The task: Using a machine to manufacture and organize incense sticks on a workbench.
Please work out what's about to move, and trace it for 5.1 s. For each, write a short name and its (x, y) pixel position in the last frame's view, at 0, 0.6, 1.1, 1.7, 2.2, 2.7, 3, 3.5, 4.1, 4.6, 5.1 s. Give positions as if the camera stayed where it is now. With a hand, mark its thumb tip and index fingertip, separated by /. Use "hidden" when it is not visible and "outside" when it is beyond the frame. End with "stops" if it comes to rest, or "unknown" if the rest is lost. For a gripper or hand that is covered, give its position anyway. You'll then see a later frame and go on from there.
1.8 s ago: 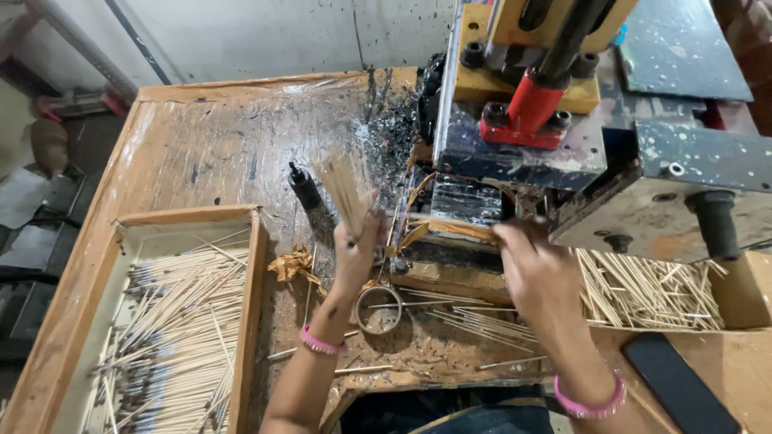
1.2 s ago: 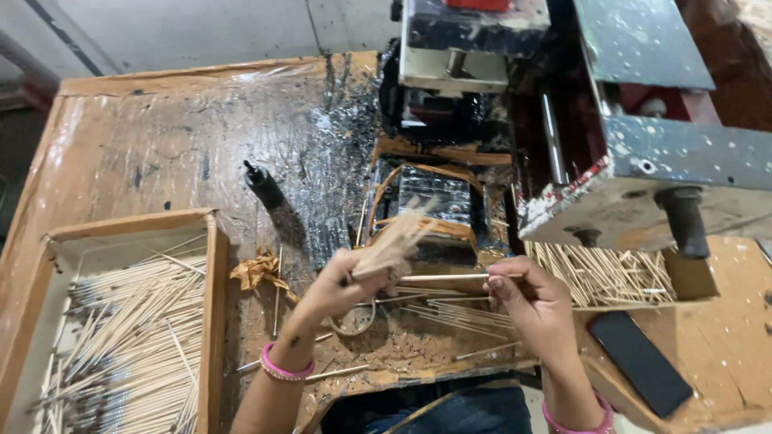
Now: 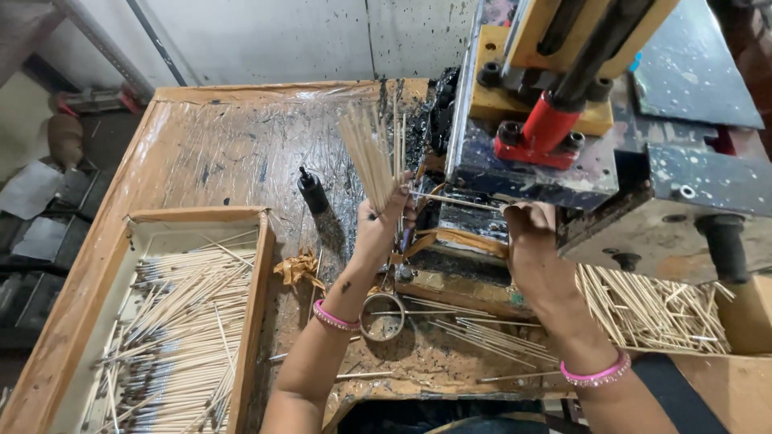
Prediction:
small bundle of wooden sticks: (375, 159) (304, 281) (320, 271) (350, 273) (295, 279) (281, 332) (290, 337) (275, 340) (276, 351) stops
roll of brown tape: (382, 316) (382, 316) (382, 316) (382, 316) (382, 316) (382, 316) (390, 330) (431, 306) (496, 309) (697, 346) (587, 342)
single wooden stick: (461, 201) (530, 311) (526, 310) (521, 317) (485, 365) (485, 365) hidden hidden hidden hidden hidden
left hand: (403, 191)/(410, 174) (334, 277)/(335, 271) (338, 279)/(344, 272) (360, 280)/(363, 271) (273, 334)/(293, 316) (293, 351)/(288, 341) (295, 373)/(273, 351) (290, 387)/(296, 341) (317, 333)/(326, 297) (308, 330)/(301, 287) (502, 376)/(520, 366)
right hand: (497, 229)/(504, 206) (614, 348)/(610, 329) (612, 343)/(611, 324) (608, 350)/(610, 332) (636, 320)/(713, 305) unknown

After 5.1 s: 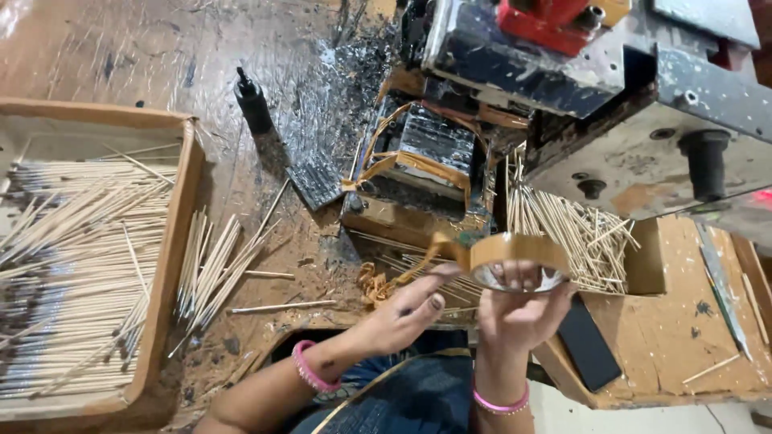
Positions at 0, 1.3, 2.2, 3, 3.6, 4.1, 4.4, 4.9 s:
small bundle of wooden sticks: (215, 272) (215, 272) (215, 264) (267, 282) (263, 305) (122, 212) hidden hidden
roll of brown tape: (519, 263) hidden (478, 231) (376, 260) stops
left hand: (436, 296)/(454, 287) (418, 59)/(467, 73) (259, 293)/(218, 270) (269, 314)/(246, 296) (259, 317)/(248, 313) (124, 229)/(104, 217) (96, 195)/(77, 187) (115, 222)/(103, 197)
right hand: (570, 286)/(542, 274) (585, 138)/(561, 121) (463, 293)/(463, 253) (316, 312)/(309, 277) (240, 249)/(227, 235) (225, 260)/(203, 237) (313, 202)/(308, 206) (308, 170)/(312, 155)

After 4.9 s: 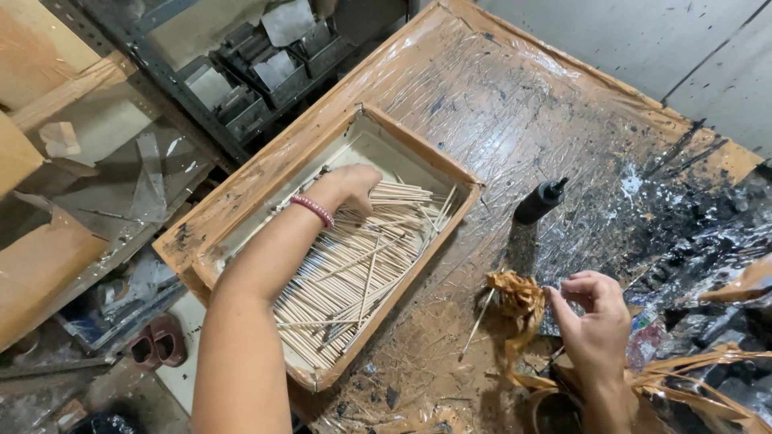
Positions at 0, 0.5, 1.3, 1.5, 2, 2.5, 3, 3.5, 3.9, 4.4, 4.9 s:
large bundle of wooden sticks: (396, 195) (400, 134) (451, 357) (454, 346) (442, 355) (470, 369) (537, 327) (514, 274) (502, 290) outside (684, 240)
single wooden stick: hidden hidden hidden hidden hidden hidden outside outside outside outside (751, 399)
left hand: (365, 216)/(370, 192) (372, 160)/(378, 145) (451, 389)/(451, 340) (443, 382)/(446, 350) (438, 373)/(434, 360) (471, 425)/(479, 409) (524, 394)/(537, 387) (528, 378)/(562, 391) (523, 393)/(539, 381) outside (678, 320)/(688, 307)
right hand: (555, 294)/(568, 283) (624, 342)/(639, 301) (419, 365)/(433, 334) (428, 358)/(442, 327) (431, 364)/(450, 320) (523, 400)/(518, 375) outside outside outside outside outside

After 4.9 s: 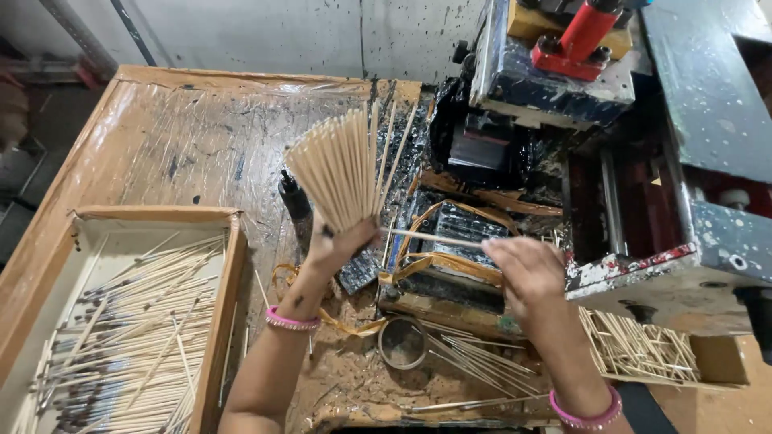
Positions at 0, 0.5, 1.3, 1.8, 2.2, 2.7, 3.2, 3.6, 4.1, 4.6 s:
large bundle of wooden sticks: (340, 172) (371, 151) (312, 275) (332, 226) (366, 146) (371, 151) (338, 296) (346, 222) (366, 152) (348, 176)
single wooden stick: (434, 239) (426, 213) hidden hidden hidden hidden hidden hidden hidden hidden
single wooden stick: hidden hidden hidden (438, 289) (442, 218) (449, 219) hidden hidden hidden hidden
single wooden stick: hidden hidden hidden hidden hidden hidden (405, 292) (441, 290) (428, 216) (453, 215)
left hand: (373, 223)/(378, 210) (403, 198)/(405, 190) (342, 297)/(360, 305) (369, 275)/(374, 264) (395, 204)/(393, 192) (394, 205)/(392, 193) (379, 333)/(383, 322) (386, 275)/(392, 250) (399, 205)/(398, 198) (385, 219)/(387, 209)
right hand: (499, 266)/(485, 250) (505, 264)/(506, 244) (578, 339)/(598, 323) (492, 306)/(487, 301) (506, 256)/(487, 235) (506, 235)/(501, 218) (550, 349)/(557, 323) (496, 310)/(490, 296) (508, 265)/(505, 235) (495, 242)/(499, 225)

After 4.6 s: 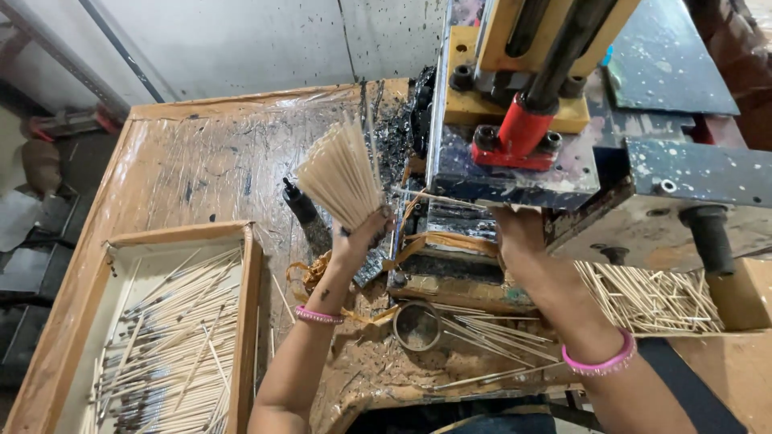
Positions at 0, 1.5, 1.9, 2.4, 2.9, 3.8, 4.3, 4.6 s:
large bundle of wooden sticks: (341, 177) (359, 158) (338, 189) (427, 314) (344, 156) (323, 216) (412, 298) (318, 198)
single wooden stick: hidden (419, 209) (447, 199) hidden hidden hidden hidden hidden
single wooden stick: hidden hidden hidden (483, 320) (432, 207) (480, 242) hidden hidden
single wooden stick: hidden hidden hidden hidden hidden hidden (489, 320) (420, 250)
left hand: (381, 212)/(382, 203) (398, 201)/(395, 194) (380, 219)/(379, 206) (417, 339)/(430, 316) (384, 198)/(381, 189) (363, 246)/(370, 246) (412, 337)/(416, 317) (369, 247)/(369, 248)
right hand: (490, 220)/(492, 203) (502, 247)/(503, 224) (507, 244)/(503, 227) (533, 326)/(532, 301) (500, 230)/(475, 211) (542, 268)/(544, 249) (506, 308)/(503, 307) (472, 271)/(460, 259)

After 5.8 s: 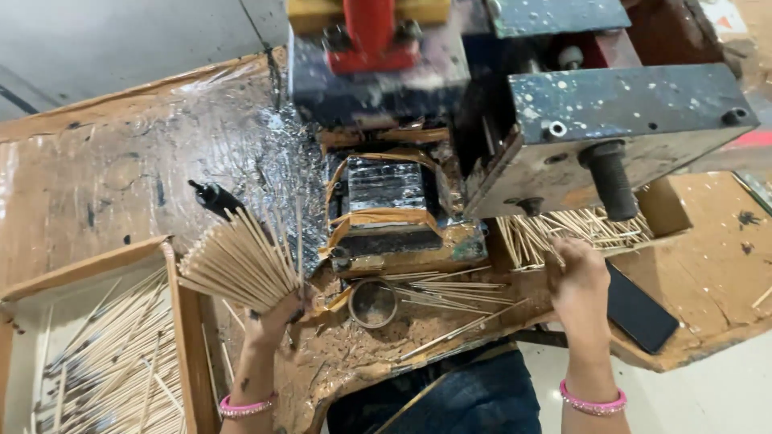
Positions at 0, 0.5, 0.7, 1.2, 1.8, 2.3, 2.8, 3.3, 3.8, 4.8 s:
large bundle of wooden sticks: (241, 263) (265, 211) (259, 139) (268, 135) (235, 246) (286, 225) (276, 133) (272, 131) (269, 257) (272, 133)
single wooden stick: hidden (378, 246) (363, 186) (340, 181) hidden hidden hidden hidden hidden hidden
single wooden stick: hidden hidden hidden hidden hidden (388, 265) (375, 182) (343, 173) (546, 252) hidden
left hand: (307, 286)/(312, 285) (311, 253)/(316, 242) (307, 182)/(305, 174) (318, 178)/(317, 171) (294, 268)/(300, 269) (321, 273)/(329, 254) (323, 177)/(321, 171) (318, 175)/(315, 166) (316, 272)/(322, 271) (325, 178)/(322, 168)
right hand: (541, 249)/(545, 234) (439, 251)/(424, 239) (428, 202)/(404, 182) (423, 202)/(423, 172) (518, 249)/(517, 238) (439, 258)/(428, 248) (431, 201)/(419, 175) (435, 178)/(424, 152) (547, 256)/(548, 237) (437, 208)/(427, 178)

